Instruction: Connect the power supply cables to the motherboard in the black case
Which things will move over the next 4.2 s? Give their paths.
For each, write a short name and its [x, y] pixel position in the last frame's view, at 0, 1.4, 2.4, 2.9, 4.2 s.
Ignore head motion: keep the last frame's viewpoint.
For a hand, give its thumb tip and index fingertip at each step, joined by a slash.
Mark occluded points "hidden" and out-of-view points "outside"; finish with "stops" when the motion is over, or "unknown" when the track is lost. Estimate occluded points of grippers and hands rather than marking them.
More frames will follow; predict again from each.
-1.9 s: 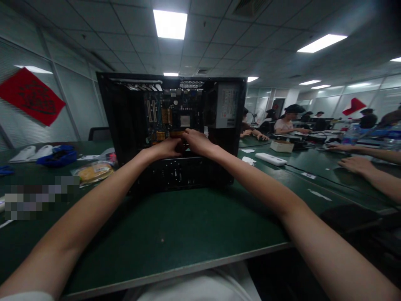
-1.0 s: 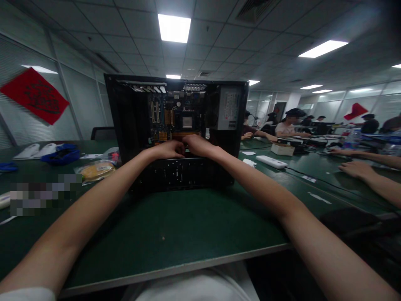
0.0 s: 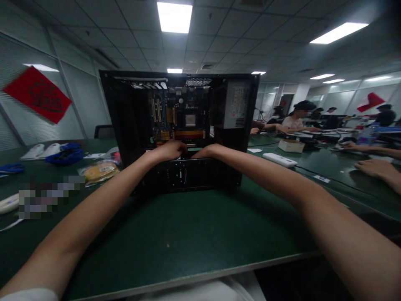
multicolored power supply cable bundle: [187, 153] [184, 145] [188, 147] stops
left hand: [179, 152]/[187, 155] [180, 143]/[184, 141] [184, 146]/[184, 146] stops

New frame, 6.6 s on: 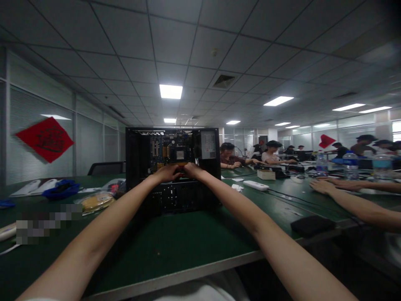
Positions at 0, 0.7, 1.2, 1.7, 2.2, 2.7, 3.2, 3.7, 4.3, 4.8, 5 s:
multicolored power supply cable bundle: [180, 174] [180, 175] [181, 174] [178, 180] [176, 169] [180, 172] [188, 174] [190, 173] [189, 166] [183, 168] [183, 169]
left hand: [180, 174]/[179, 172] [181, 173]/[181, 174] [184, 171]/[185, 173] [177, 179]/[178, 181] [168, 164]/[175, 161] [173, 168]/[174, 168] [177, 173]/[181, 171] [179, 171]/[181, 171] [182, 158]/[185, 158] [178, 165]/[180, 165] [177, 169]/[176, 170]
right hand: [183, 177]/[184, 171] [192, 173]/[190, 174] [188, 176]/[184, 177] unknown

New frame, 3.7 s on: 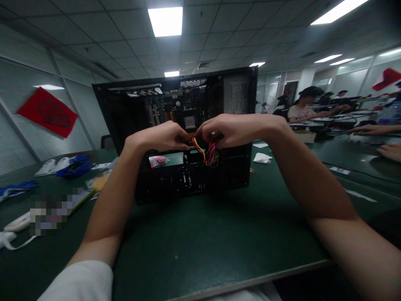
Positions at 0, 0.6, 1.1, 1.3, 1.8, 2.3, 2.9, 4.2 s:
multicolored power supply cable bundle: [206, 151] [203, 140] [194, 143] [194, 143] [189, 146] [187, 151] stops
left hand: [189, 149]/[192, 148] [191, 130]/[196, 129] [187, 138]/[189, 137] [185, 144]/[185, 144] [184, 152]/[185, 152] [182, 148]/[186, 149] [185, 151]/[189, 154] [185, 151]/[187, 152]
right hand: [217, 146]/[209, 147] [208, 138]/[201, 136] [200, 141]/[197, 139] [200, 142]/[197, 139] [197, 137]/[192, 138] [199, 149]/[195, 149] stops

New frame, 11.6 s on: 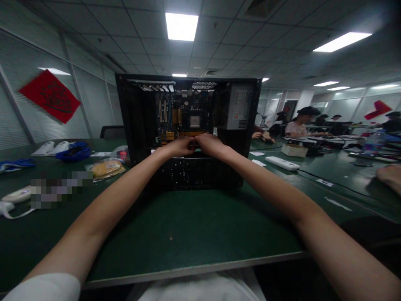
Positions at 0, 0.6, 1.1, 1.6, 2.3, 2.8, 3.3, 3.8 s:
left hand: [192, 153]/[196, 150] [198, 152]/[196, 153] [190, 145]/[191, 148] [190, 145]/[191, 148] [187, 138]/[196, 139] [185, 144]/[188, 145] [184, 144]/[187, 146] [184, 148]/[187, 149]
right hand: [199, 143]/[196, 145] [198, 151]/[194, 150] [191, 160]/[189, 159] [194, 158]/[190, 159] [196, 144]/[193, 140] [200, 148]/[193, 142] [199, 144]/[195, 147] [199, 147]/[196, 150]

